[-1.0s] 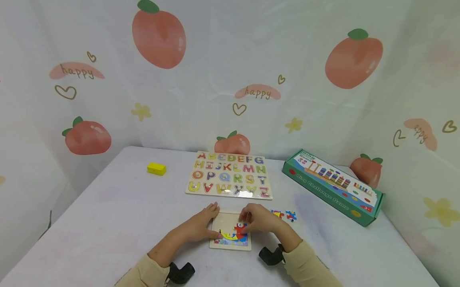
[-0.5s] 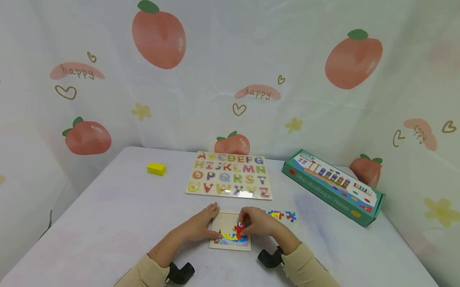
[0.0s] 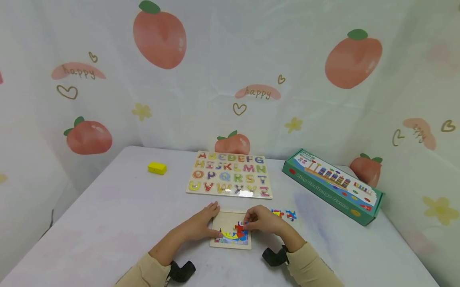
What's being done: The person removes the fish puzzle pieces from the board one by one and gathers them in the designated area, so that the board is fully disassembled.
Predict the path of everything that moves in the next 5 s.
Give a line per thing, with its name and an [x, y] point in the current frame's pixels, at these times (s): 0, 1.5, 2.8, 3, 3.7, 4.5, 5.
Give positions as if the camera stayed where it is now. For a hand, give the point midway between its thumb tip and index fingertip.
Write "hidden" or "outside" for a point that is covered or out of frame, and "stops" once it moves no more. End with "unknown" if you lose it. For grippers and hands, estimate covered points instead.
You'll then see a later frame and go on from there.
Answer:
red puzzle piece with fish eye: [239, 228] [241, 230] [291, 222] [292, 224] [292, 228] stops
right hand: [241, 229] [241, 233] [290, 222] [292, 224] [292, 227] stops

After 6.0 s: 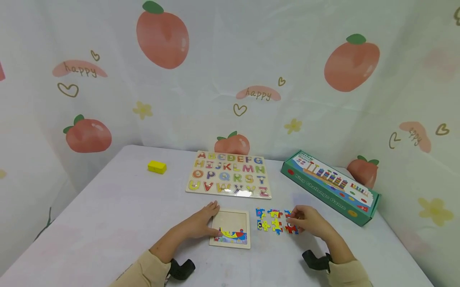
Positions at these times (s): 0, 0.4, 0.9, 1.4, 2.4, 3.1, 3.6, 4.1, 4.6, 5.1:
blue corner puzzle piece with yellow tab: [218, 238] [218, 238] [218, 238] [219, 232] [220, 232] [239, 229] [261, 239] stops
right hand: [286, 223] [252, 224] [222, 231] [217, 236] [216, 235] [236, 227] [258, 236] stops

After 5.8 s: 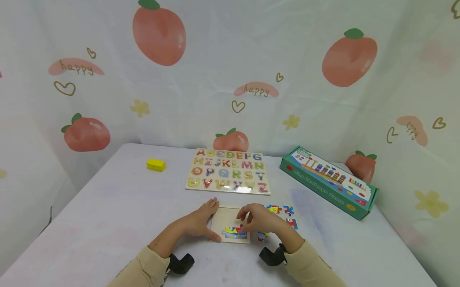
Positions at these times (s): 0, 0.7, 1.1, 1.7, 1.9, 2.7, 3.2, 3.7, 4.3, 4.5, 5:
yellow and blue edge puzzle piece: [230, 232] [229, 232] [230, 231] [234, 230] [243, 231] [275, 230] [277, 236] stops
right hand: [235, 227] [231, 235] [232, 234] [235, 232] [245, 231] [277, 231] [278, 236] [279, 238] [269, 230] [258, 228] [237, 233]

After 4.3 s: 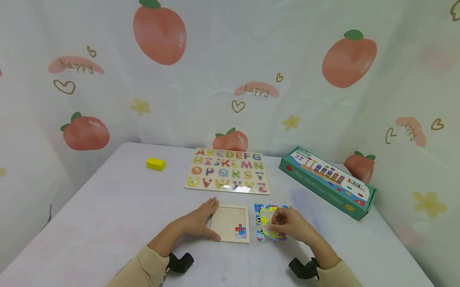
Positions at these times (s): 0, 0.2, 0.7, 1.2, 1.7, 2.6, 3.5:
red and blue corner puzzle piece: [241, 231] [241, 231] [241, 232] [241, 232] [241, 232] [243, 229] [294, 236]
right hand: [269, 229] [258, 228] [236, 233] [237, 234] [237, 233] [242, 226] [293, 233]

